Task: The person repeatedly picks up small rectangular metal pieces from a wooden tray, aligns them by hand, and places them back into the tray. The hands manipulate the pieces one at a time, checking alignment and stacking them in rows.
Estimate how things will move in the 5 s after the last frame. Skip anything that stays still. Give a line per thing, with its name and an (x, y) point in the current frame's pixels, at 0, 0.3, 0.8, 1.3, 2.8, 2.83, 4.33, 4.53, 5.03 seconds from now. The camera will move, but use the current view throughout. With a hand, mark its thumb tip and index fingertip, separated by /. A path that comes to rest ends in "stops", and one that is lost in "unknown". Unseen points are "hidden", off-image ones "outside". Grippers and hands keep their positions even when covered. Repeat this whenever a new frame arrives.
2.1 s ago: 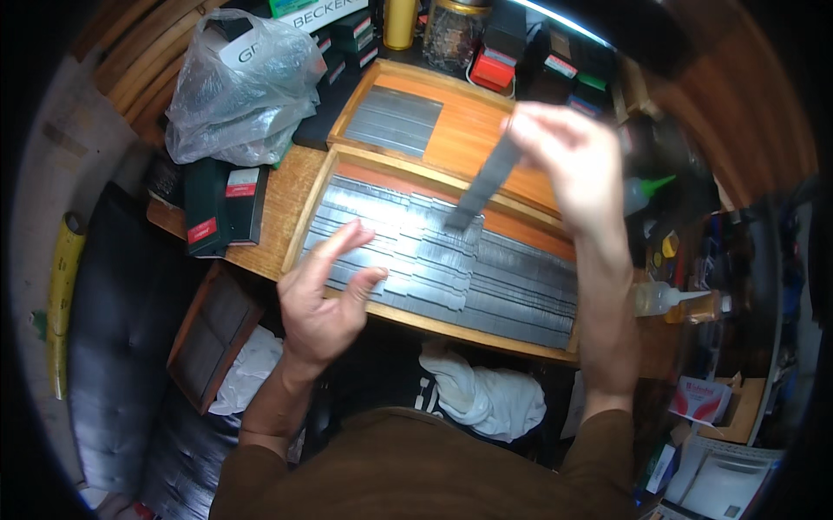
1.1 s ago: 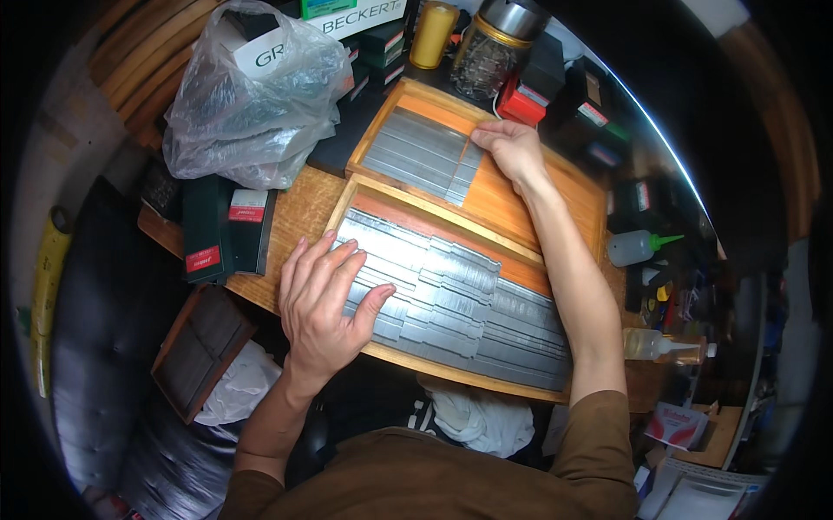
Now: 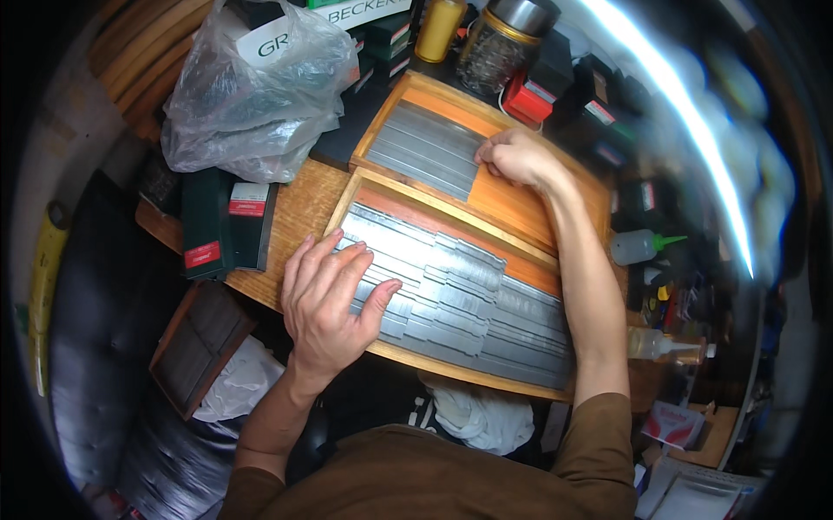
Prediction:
flat stack of metal needles: hidden hidden (481, 302) (476, 308) (440, 412) (441, 418) (457, 438) stops
left hand: (393, 282)/(368, 257) (386, 275)/(365, 253) (425, 304)/(419, 278) (454, 346)/(452, 317) (447, 399)/(450, 387) (446, 401)/(448, 390) (473, 428)/(478, 404) (470, 429)/(476, 406) (468, 432)/(476, 411)
right hand: (482, 150)/(478, 160) (420, 128)/(416, 135) (496, 292)/(507, 277) (471, 302)/(496, 273) (453, 453)/(467, 433) (455, 463)/(467, 442) (580, 434)/(548, 420) stops

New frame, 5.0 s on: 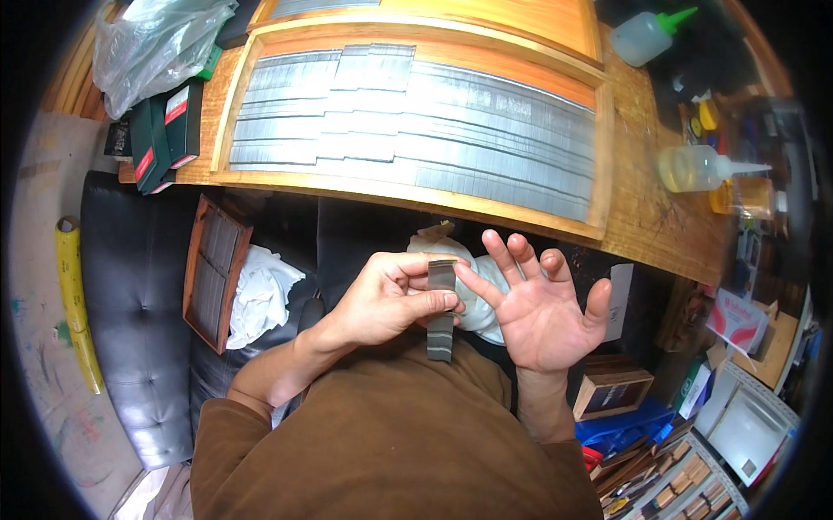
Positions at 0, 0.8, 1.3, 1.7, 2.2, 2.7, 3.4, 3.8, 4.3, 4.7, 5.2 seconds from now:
flat stack of metal needles: (441, 309) (446, 312) (451, 318) (453, 320) (454, 279) (448, 274) (405, 262) (416, 274) (449, 309) (440, 319) (459, 279)
white wiping cloth: (479, 296) (479, 296) (479, 296) (479, 296) (479, 296) (479, 296) (503, 294) (496, 283) (511, 298) (503, 296) (515, 301)
left hand: (453, 296)/(468, 267) (459, 296)/(472, 270) (466, 299)/(478, 276) (467, 303)/(478, 284) (468, 258)/(472, 255) (460, 286)/(468, 260) (419, 265)/(420, 258) (429, 276)/(430, 273) (466, 308)/(466, 307) (452, 330)/(453, 327) (453, 302)/(461, 296)

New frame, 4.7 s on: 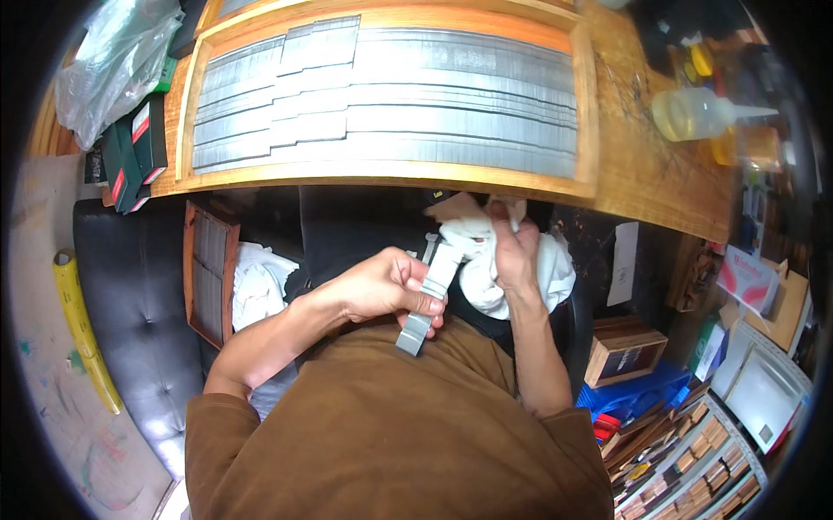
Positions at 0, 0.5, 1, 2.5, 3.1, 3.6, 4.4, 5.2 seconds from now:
flat stack of metal needles: (429, 298) (449, 252) (415, 239) (411, 241) (430, 249) (433, 247) (444, 221) (414, 255)
white wiping cloth: (497, 266) (508, 272) (491, 267) (501, 275) (521, 253) stops
left hand: (442, 309)/(444, 305) (444, 277)/(452, 270) (430, 241)/(430, 233) (407, 227)/(418, 227) (426, 224)/(442, 227) (442, 226)/(447, 224) (435, 214)/(480, 188) (427, 225)/(436, 228)
right hand: (494, 204)/(480, 209) (432, 265)/(444, 267) (505, 216)/(485, 229) (440, 269)/(434, 250) (446, 337)/(440, 313) (416, 326)/(413, 304) (436, 232)/(433, 189) (424, 208)/(414, 208)

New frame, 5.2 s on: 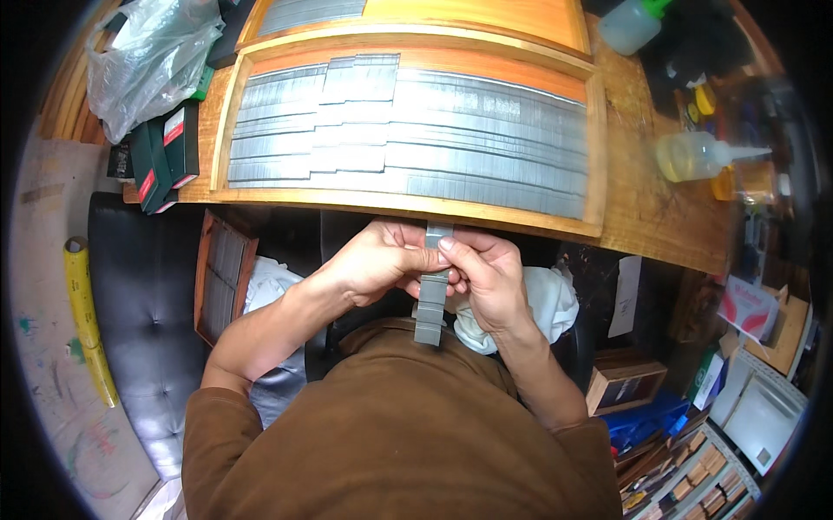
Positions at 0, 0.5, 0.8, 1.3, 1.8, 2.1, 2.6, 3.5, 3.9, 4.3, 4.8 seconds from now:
flat stack of metal needles: (433, 282) (421, 278) (416, 281) (416, 278) (413, 276) (413, 278) (414, 280) (413, 284) stops
left hand: (447, 255)/(455, 258) (424, 284)/(433, 268) (416, 288)/(426, 277) (420, 284)/(426, 279) (416, 284)/(422, 284) (416, 285)/(423, 285) (417, 287)/(427, 275) (412, 290)/(421, 275) (416, 293)/(423, 284) (416, 295)/(428, 280) (415, 297)/(428, 279)
right hand: (445, 240)/(435, 239) (415, 286)/(413, 269) (408, 290)/(407, 270) (408, 284)/(410, 266) (406, 287)/(408, 266) (405, 288)/(408, 270) (411, 291)/(410, 270) (411, 293)/(404, 272) (411, 292)/(403, 276) stops

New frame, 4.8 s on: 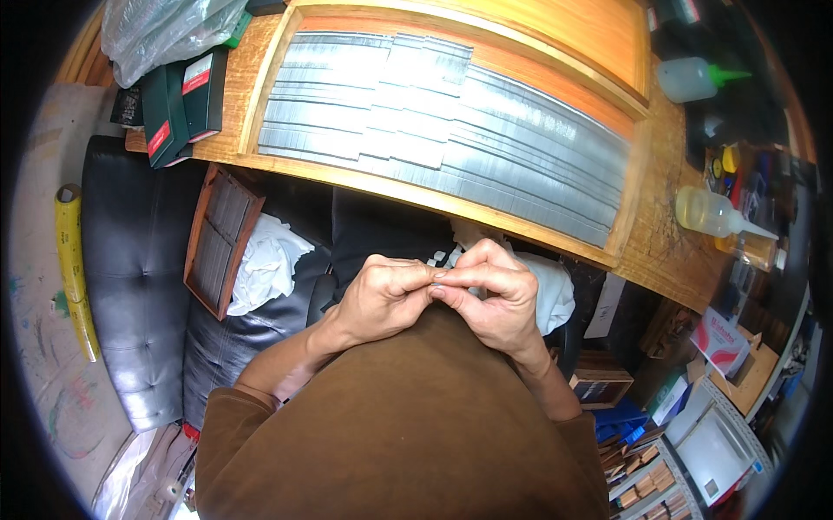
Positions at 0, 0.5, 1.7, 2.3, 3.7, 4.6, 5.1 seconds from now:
flat stack of metal needles: (439, 285) (440, 285) (533, 285) (584, 286) (441, 274) (414, 260) (425, 269)
left hand: (437, 289)/(454, 275) (440, 290)/(457, 273) (446, 280)/(456, 253) (480, 288)/(488, 270) (472, 296)/(476, 277) (392, 219)/(429, 220) (420, 240)/(448, 233)
right hand: (435, 289)/(435, 276) (438, 289)/(439, 278) (561, 283)/(568, 278) (630, 283)/(646, 274) (440, 245)/(446, 227) (445, 318)/(453, 308) (441, 333)/(443, 318)

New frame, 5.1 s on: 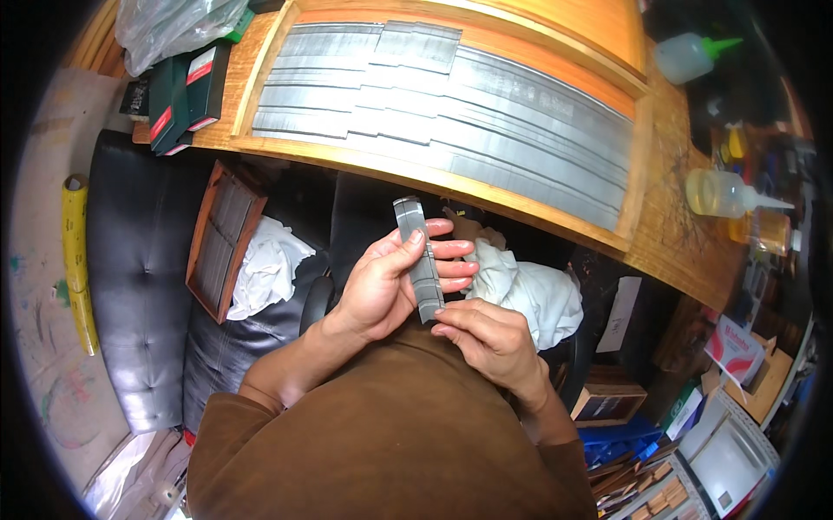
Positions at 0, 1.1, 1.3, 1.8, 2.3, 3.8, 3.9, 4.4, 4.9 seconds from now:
flat stack of metal needles: (420, 261) (460, 262) (458, 268) (451, 296) (451, 288) (432, 260) stops
left hand: (415, 228)/(446, 224) (478, 247)/(478, 243) (479, 249)/(478, 245) (470, 278)/(478, 273) (471, 265)/(477, 263) (425, 264)/(443, 251) (426, 265)/(444, 253) (433, 271)/(441, 269) (431, 272)/(438, 269)
right hand: (438, 333)/(440, 315) (430, 329)/(434, 317) (444, 341)/(458, 327) (629, 295)/(583, 271) (494, 251)/(477, 232) (420, 267)/(425, 247) (419, 268)/(423, 249) (423, 271)/(432, 250) (429, 271)/(430, 255)

